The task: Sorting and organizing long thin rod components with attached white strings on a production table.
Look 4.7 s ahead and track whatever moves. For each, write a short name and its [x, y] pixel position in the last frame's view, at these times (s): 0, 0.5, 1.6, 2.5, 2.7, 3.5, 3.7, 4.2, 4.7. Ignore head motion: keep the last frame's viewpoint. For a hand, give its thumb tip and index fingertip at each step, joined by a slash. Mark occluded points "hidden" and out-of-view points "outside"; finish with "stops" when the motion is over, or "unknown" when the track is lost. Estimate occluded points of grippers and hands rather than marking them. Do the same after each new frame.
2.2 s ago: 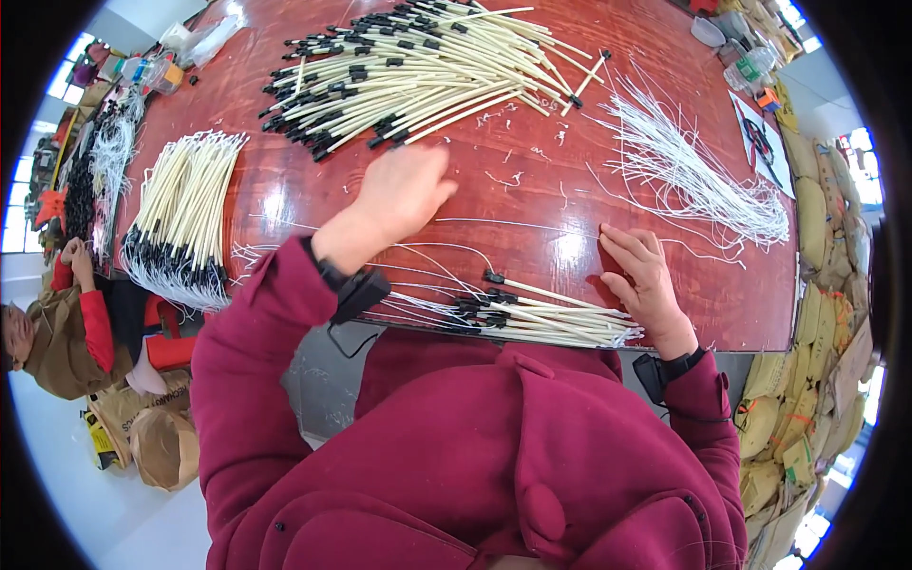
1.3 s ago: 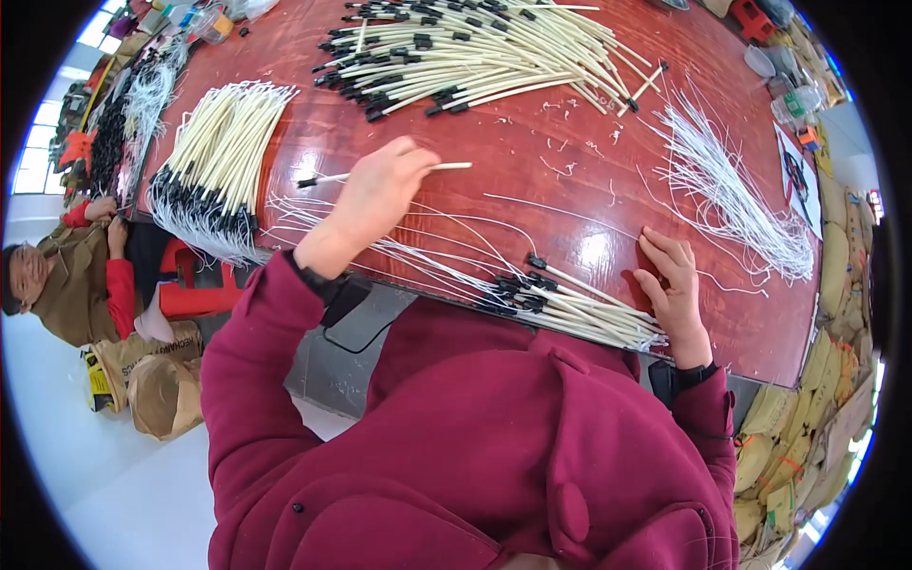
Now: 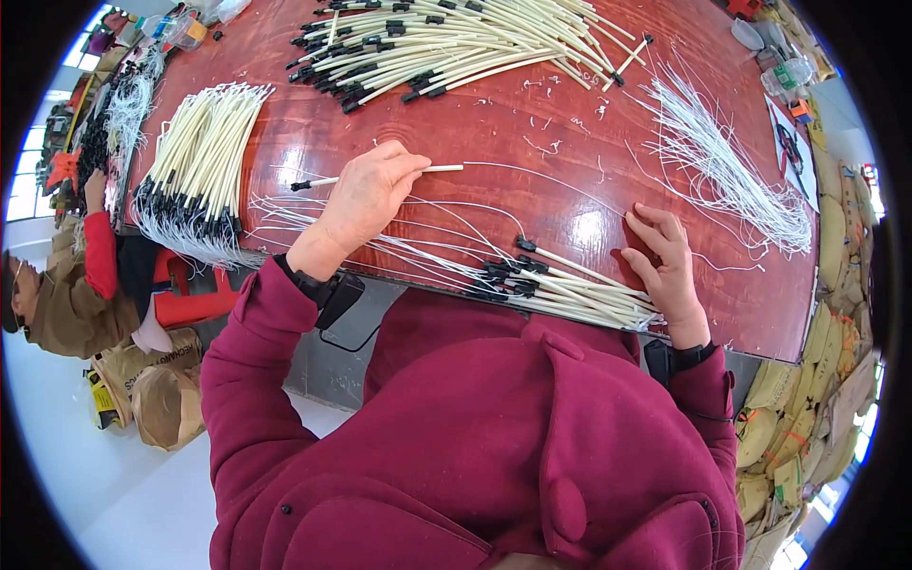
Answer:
cream rod with black tip: [378, 174] [379, 171] [539, 171] [545, 177] [537, 176] [546, 180] [549, 180] [545, 181] [557, 186]
left hand: [414, 174]/[425, 161] [415, 169]/[426, 157] [558, 201]/[562, 191] [569, 193]/[569, 191] [560, 190]/[561, 189] [572, 195]/[573, 194] [575, 197]/[576, 195] [574, 198]/[575, 196] [584, 202]/[588, 199]

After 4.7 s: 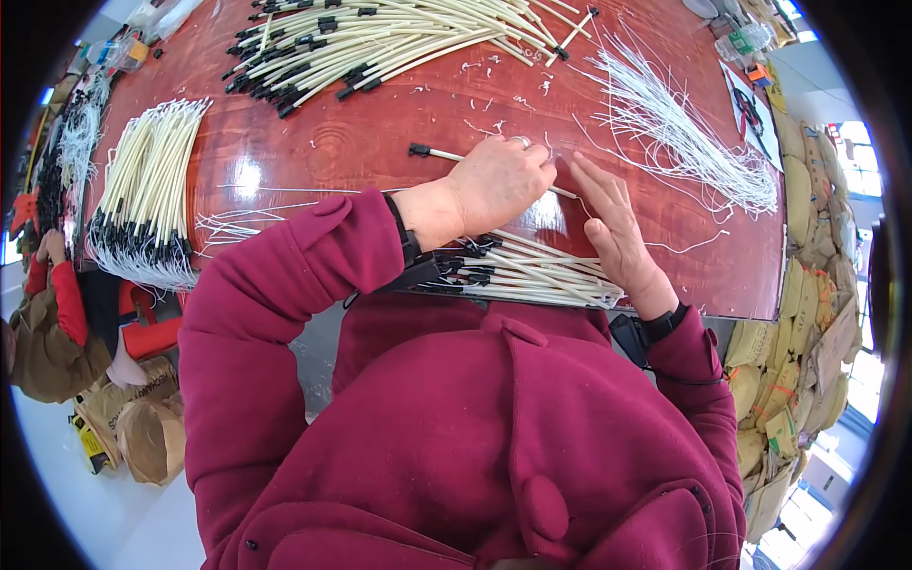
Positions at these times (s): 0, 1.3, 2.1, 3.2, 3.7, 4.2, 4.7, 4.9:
cream rod with black tip: [494, 170] [494, 174] [497, 174] [500, 180] [529, 216] [562, 252] hidden hidden
thin white string: [494, 170] [496, 175] [495, 175] [493, 175] [389, 184] [399, 231] hidden hidden
left hand: [526, 183]/[531, 179] [527, 179]/[529, 175] [530, 183]/[529, 179] [418, 174]/[425, 138] [213, 153]/[209, 150] [205, 197]/[193, 188] [573, 121]/[574, 109] [550, 138]/[549, 129]
right hand: [578, 223]/[572, 171] [591, 210]/[587, 202] [590, 207]/[589, 203] [588, 216]/[587, 208] [618, 238]/[617, 228] [641, 265]/[643, 238] [628, 232]/[632, 202] [621, 226]/[624, 192]

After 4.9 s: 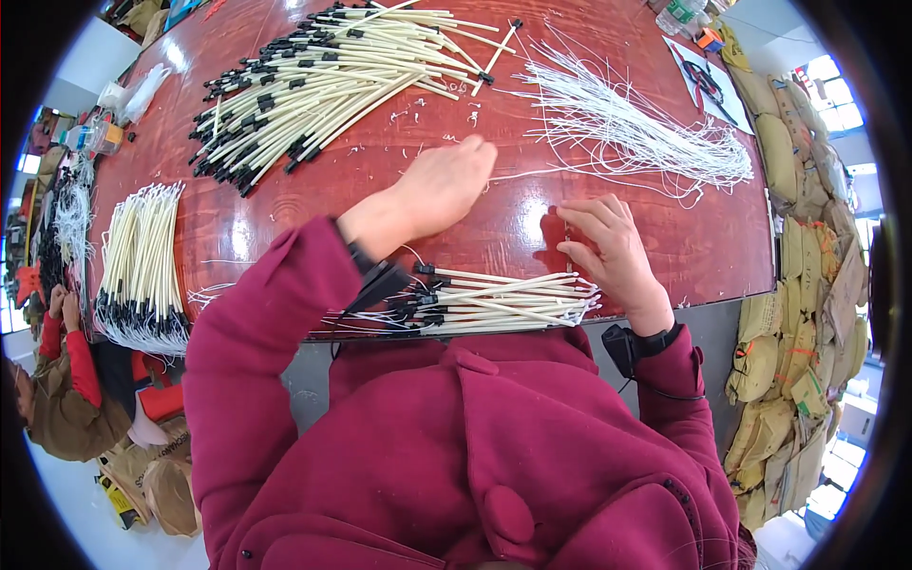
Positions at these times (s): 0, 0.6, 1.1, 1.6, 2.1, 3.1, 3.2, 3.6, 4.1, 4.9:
cream rod with black tip: hidden hidden hidden [328, 87] [328, 90] [238, 243] [241, 264] [248, 272] [256, 264] [387, 216]
thin white string: [577, 171] [504, 191] [459, 217] [459, 217] [459, 217] [459, 217] [459, 217] [439, 229] [432, 228] [365, 228]
left hand: [477, 175]/[475, 166] [356, 236]/[358, 229] [339, 166]/[331, 151] [358, 79]/[360, 78] [361, 82]/[361, 80] [292, 216]/[293, 209] [288, 239]/[288, 233] [298, 254]/[298, 247] [311, 246]/[314, 240] [320, 235]/[314, 211]
right hand: [565, 248]/[563, 212] [537, 226]/[536, 175] [539, 232]/[537, 187] [543, 226]/[537, 189] [543, 223]/[536, 196] [541, 215]/[530, 192] [538, 217]/[529, 191] [529, 226]/[522, 198] [526, 229]/[517, 195] [483, 230]/[464, 180]

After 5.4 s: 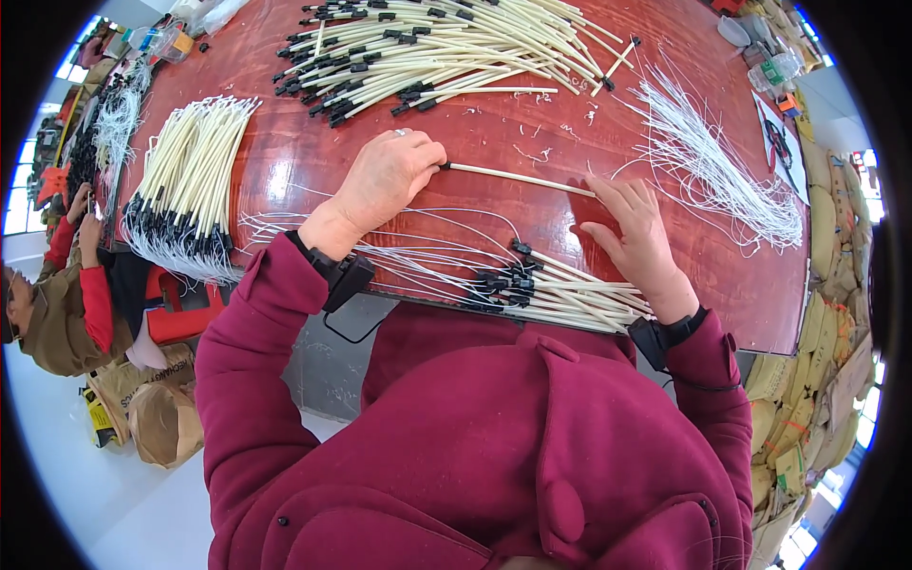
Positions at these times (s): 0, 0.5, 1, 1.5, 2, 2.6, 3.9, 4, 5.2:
cream rod with black tip: [519, 177] [516, 179] [514, 182] [526, 191] [520, 192] [537, 184] [638, 272] [638, 272] hidden
thin white string: [519, 177] [518, 174] [517, 179] [549, 192] [537, 194] [547, 184] hidden hidden hidden
thin white string: hidden hidden hidden hidden hidden hidden [731, 216] [732, 218] [625, 214]
left hand: [432, 169]/[436, 161] [434, 169]/[441, 165] [437, 170]/[441, 158] [445, 174]/[452, 163] [439, 176]/[447, 165] [454, 179]/[456, 172] [673, 183]/[674, 177] [676, 181]/[676, 176] [469, 169]/[459, 164]
right hand: [591, 225]/[589, 177] [565, 207]/[558, 180] [559, 201]/[559, 193] [613, 227]/[611, 190] [608, 257]/[604, 224] [598, 223]/[602, 179] [682, 261]/[691, 224] [684, 261]/[694, 224] [667, 267]/[675, 219]

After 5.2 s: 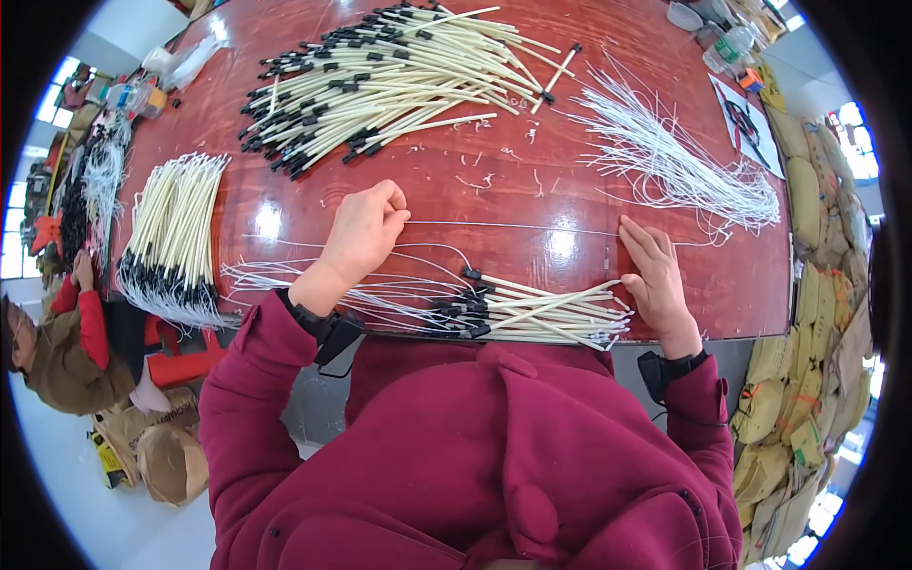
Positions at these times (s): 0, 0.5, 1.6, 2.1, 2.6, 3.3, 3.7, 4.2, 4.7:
cream rod with black tip: [420, 127] [428, 138] [322, 240] [320, 239] [320, 236] [459, 216] [470, 223] [551, 295] [564, 293]
thin white string: [570, 231] [560, 240] [548, 230] [548, 235] [547, 228] [503, 219] [493, 228] [423, 295] hidden
left hand: [408, 211]/[400, 207] [449, 134]/[451, 130] [337, 240]/[343, 231] [337, 239]/[342, 230] [339, 234]/[344, 227] [413, 215]/[400, 200] [407, 227]/[401, 208] [263, 261]/[258, 255] [604, 191]/[601, 178]
right hand: [617, 277]/[625, 227] [615, 282]/[622, 237] [617, 270]/[622, 231] [616, 270]/[622, 231] [617, 266]/[620, 225] [574, 251]/[581, 197] [529, 244]/[524, 226] [614, 294]/[614, 277] [637, 230]/[641, 192]

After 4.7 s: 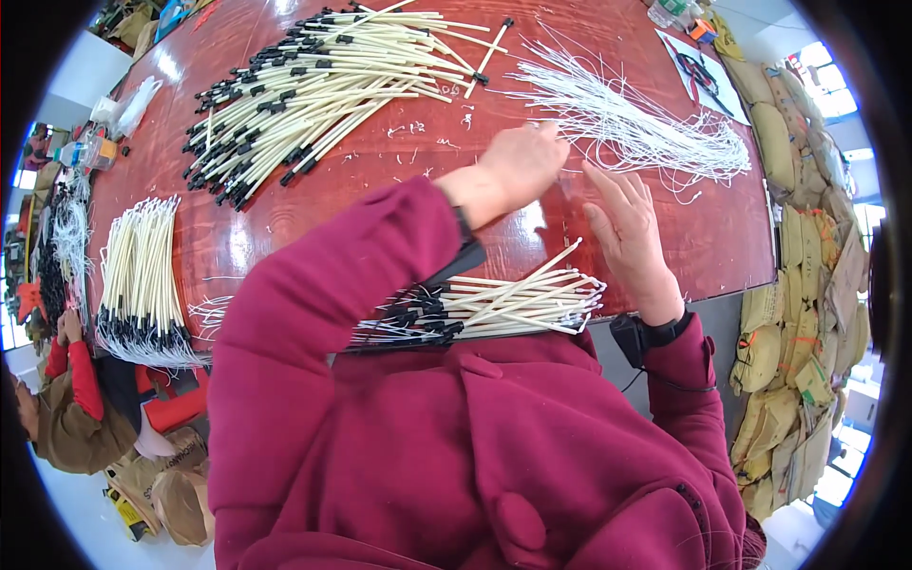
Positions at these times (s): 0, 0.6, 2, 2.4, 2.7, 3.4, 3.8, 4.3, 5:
cream rod with black tip: hidden hidden [292, 215] [254, 282] [257, 277] [266, 262] [267, 266] [270, 261] [331, 243]
thin white string: [627, 171] [520, 202] [481, 231] [481, 231] [476, 225] [486, 227] [484, 227] [482, 228] [473, 272]
left hand: [549, 171]/[544, 157] [355, 246]/[354, 239] [355, 216]/[356, 211] [303, 262]/[303, 255] unknown
right hand: [588, 208]/[587, 167] [554, 223]/[547, 180] [547, 253]/[540, 217] [542, 239]/[537, 205] stops

